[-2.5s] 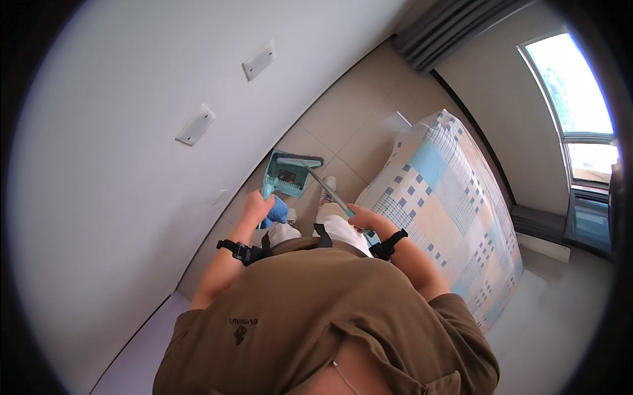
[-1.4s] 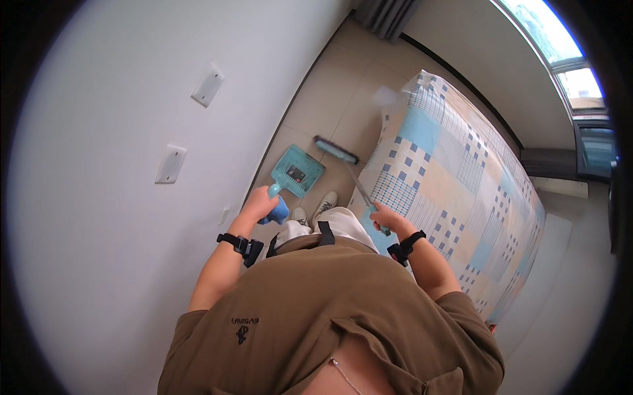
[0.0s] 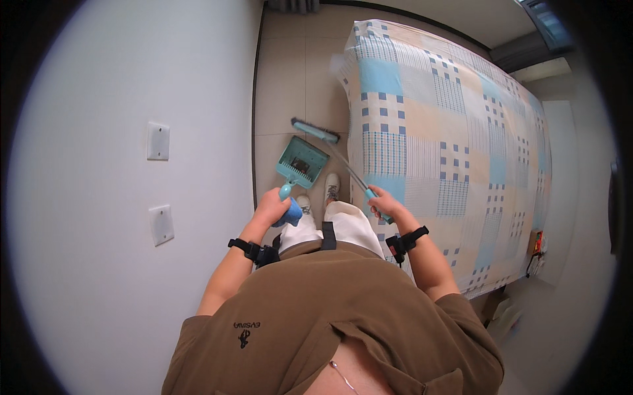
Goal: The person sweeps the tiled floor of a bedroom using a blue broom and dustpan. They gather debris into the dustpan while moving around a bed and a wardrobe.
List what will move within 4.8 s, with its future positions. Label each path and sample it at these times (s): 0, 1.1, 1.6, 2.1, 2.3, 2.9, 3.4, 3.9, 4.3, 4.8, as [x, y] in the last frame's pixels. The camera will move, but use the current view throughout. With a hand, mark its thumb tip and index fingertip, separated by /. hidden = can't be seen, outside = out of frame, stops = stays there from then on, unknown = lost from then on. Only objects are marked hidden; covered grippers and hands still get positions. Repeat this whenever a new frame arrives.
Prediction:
teal broom with metal handle: [341, 159] [344, 187] [350, 197] [357, 197] [359, 198] [367, 219] [354, 222] [350, 236] [339, 204] [325, 245]
teal long-handled dustpan: [302, 164] [309, 181] [323, 185] [327, 189] [330, 195] [335, 224] [312, 243] [307, 244] [291, 245] [283, 247]
blue cloth: [291, 213] [288, 214] [300, 221] [300, 222] [309, 231] [317, 252] [302, 279] [299, 278] [287, 283] [287, 284]
left hand: [287, 198]/[284, 198] [291, 198]/[287, 197] [302, 206]/[299, 204] [303, 208]/[300, 206] [310, 217]/[306, 214] [315, 239]/[310, 238] [296, 268]/[292, 266] [291, 268]/[287, 267] [279, 274]/[274, 273] [277, 276]/[274, 275]
right hand: [371, 203]/[370, 186] [362, 236]/[364, 218] [350, 234]/[356, 220] [368, 239]/[368, 225] [362, 235]/[363, 223] [385, 250]/[381, 239] [368, 253]/[368, 240] [383, 263]/[379, 246] [355, 237]/[354, 220] [363, 271]/[356, 253]

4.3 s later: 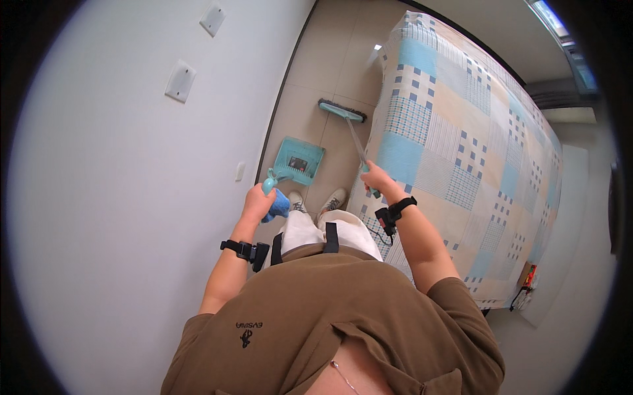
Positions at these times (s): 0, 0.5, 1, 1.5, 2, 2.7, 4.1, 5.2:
teal broom with metal handle: [356, 141] [332, 178] [316, 143] [297, 177] [307, 150] [324, 188] [362, 193] [348, 234]
teal long-handled dustpan: [298, 162] [287, 164] [265, 174] [257, 180] [259, 176] [269, 172] [309, 183] [318, 213]
blue cloth: [279, 205] [279, 208] [257, 219] [259, 219] [261, 217] [263, 220] [281, 228] [304, 256]
left hand: [274, 190]/[269, 191] [271, 194]/[268, 195] [250, 205]/[247, 206] [250, 206]/[248, 207] [251, 204]/[249, 205] [258, 206]/[255, 204] [283, 215]/[280, 212] [305, 243]/[301, 237]
right hand: [365, 178]/[367, 164] [365, 215]/[362, 197] [331, 173]/[332, 158] [339, 209]/[336, 191] [332, 185]/[332, 168] [361, 228]/[359, 211] [354, 230]/[364, 217] [355, 273]/[359, 256]

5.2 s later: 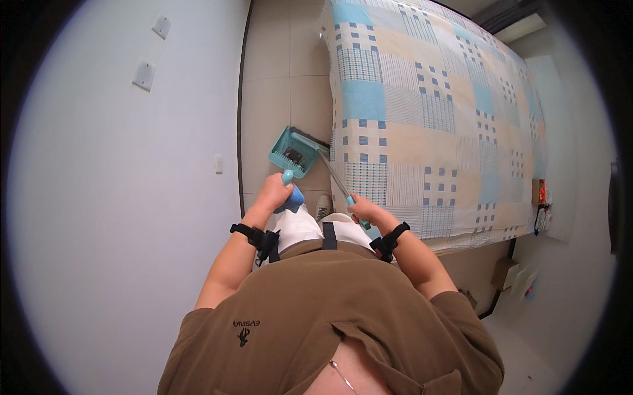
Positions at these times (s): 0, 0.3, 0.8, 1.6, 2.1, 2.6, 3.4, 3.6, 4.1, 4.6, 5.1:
teal broom with metal handle: [333, 173] [337, 176] [322, 146] [299, 163] [287, 175] [290, 207] [279, 216] [279, 222] [275, 191] [272, 200] [280, 221]
teal long-handled dustpan: [294, 153] [286, 167] [271, 203] [258, 208] [251, 214] [242, 229] [241, 248] [239, 250] [246, 245] [258, 256] [257, 255]
blue cloth: [293, 199] [288, 210] [270, 246] [266, 248] [269, 250] [270, 245] [270, 258] [268, 256] [270, 256] [285, 272] [283, 270]
left hand: [289, 184]/[285, 183] [281, 196]/[277, 196] [258, 235]/[256, 235] [256, 240]/[253, 240] [257, 243]/[255, 245] [259, 239]/[257, 242] [258, 253]/[259, 255] [256, 251]/[256, 254] [257, 253]/[258, 255] [272, 271]/[275, 274] [269, 268]/[270, 270]
right hand: [352, 210]/[352, 195] [368, 207]/[363, 190] [340, 176]/[339, 167] [335, 183]/[330, 168] [314, 192]/[308, 179] [332, 215]/[325, 202] [317, 221]/[308, 209] [321, 222]/[311, 209] [313, 190]/[305, 178] [301, 204]/[299, 200] [317, 207]/[305, 201]

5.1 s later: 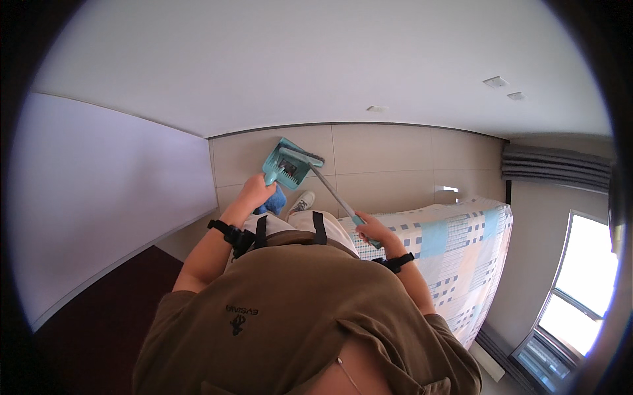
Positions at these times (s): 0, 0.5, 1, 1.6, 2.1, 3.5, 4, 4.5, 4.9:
teal broom with metal handle: [328, 186] [368, 178] [324, 184] [309, 163] [308, 153] [275, 168] [265, 168] [256, 155] [247, 158]
teal long-handled dustpan: [288, 165] [284, 169] [277, 169] [254, 167] [249, 170] [228, 179] [222, 180] [221, 182] [220, 186]
blue cloth: [274, 201] [255, 210] [259, 209] [244, 214] [240, 216] [232, 219] [231, 219] [232, 219] [239, 222]
left hand: [275, 183]/[268, 182] [258, 194]/[251, 194] [258, 193]/[251, 192] [239, 199]/[234, 199] [234, 202]/[231, 203] [224, 208]/[220, 209] [223, 209]/[220, 210] [223, 210]/[220, 214] [227, 213]/[225, 217]
right hand: [358, 230]/[355, 212] [373, 217]/[374, 205] [353, 222]/[351, 207] [326, 197]/[327, 181] [334, 190]/[333, 174] [314, 191]/[310, 177] [295, 190]/[292, 180] [287, 169]/[285, 158] [272, 173]/[273, 168]

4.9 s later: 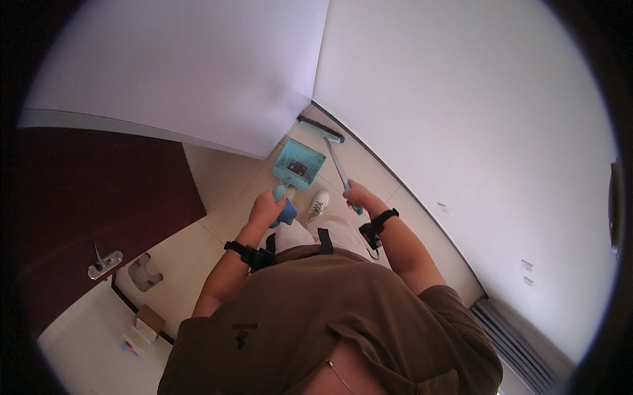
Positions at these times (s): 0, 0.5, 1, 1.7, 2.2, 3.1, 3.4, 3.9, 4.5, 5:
teal broom with metal handle: [335, 160] [339, 185] [357, 165] [325, 208] [315, 220] [394, 260] [392, 279] [346, 255] [361, 254] [338, 251]
teal long-handled dustpan: [298, 165] [296, 170] [292, 195] [278, 201] [275, 211] [322, 212] [327, 211] [320, 209] [310, 214] [319, 220]
blue cloth: [287, 213] [286, 211] [273, 246] [273, 240] [256, 243] [268, 237] [268, 226] [263, 217] [260, 219] [265, 229]
left hand: [284, 197]/[275, 196] [284, 196]/[275, 195] [271, 231]/[262, 227] [273, 227]/[262, 222] [258, 232]/[249, 223] [275, 227]/[271, 220] [278, 217]/[274, 208] [275, 209]/[271, 201] [273, 213]/[268, 205] [278, 222]/[275, 214]
right hand: [347, 194]/[348, 189] [374, 222]/[370, 206] [371, 197]/[371, 191] [361, 247]/[354, 230] [339, 254]/[335, 241] [385, 292]/[388, 283] [377, 291]/[379, 293] [325, 277]/[331, 271] [338, 279]/[346, 272] [316, 274]/[324, 266]

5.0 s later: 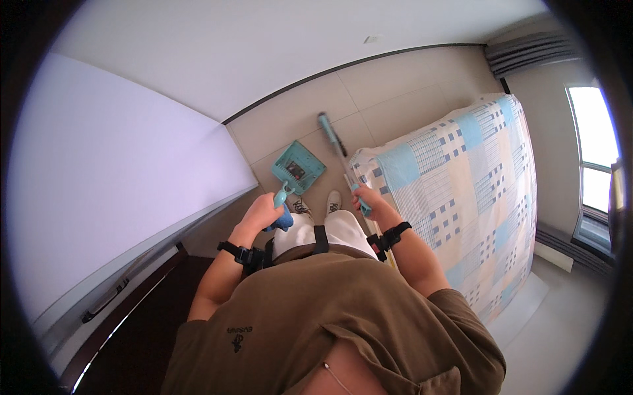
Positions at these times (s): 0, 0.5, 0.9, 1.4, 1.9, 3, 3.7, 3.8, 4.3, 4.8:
teal broom with metal handle: [343, 163] [339, 169] [368, 151] [328, 166] [352, 139] [367, 165] [344, 187] [344, 197] [333, 170] [334, 192]
teal long-handled dustpan: [297, 168] [299, 165] [299, 166] [297, 166] [296, 165] [325, 191] [302, 216] [301, 218] [297, 222] [296, 226]
blue cloth: [283, 219] [283, 214] [283, 218] [283, 217] [287, 220] [317, 241] [316, 266] [313, 264] [315, 268] [319, 270]
left hand: [281, 205]/[275, 204] [282, 200]/[275, 202] [281, 205]/[275, 206] [281, 204]/[276, 204] [284, 208]/[280, 207] [310, 230]/[304, 231] [307, 258]/[299, 257] [304, 257]/[297, 256] [303, 263]/[296, 264] [307, 266]/[302, 266]
right hand: [353, 193]/[355, 182] [365, 206]/[363, 193] [359, 179]/[362, 174] [343, 190]/[342, 186] [365, 167]/[363, 159] [403, 186]/[394, 173] [378, 210]/[370, 194] [383, 219]/[372, 204] [375, 189]/[363, 176] [372, 210]/[364, 195]

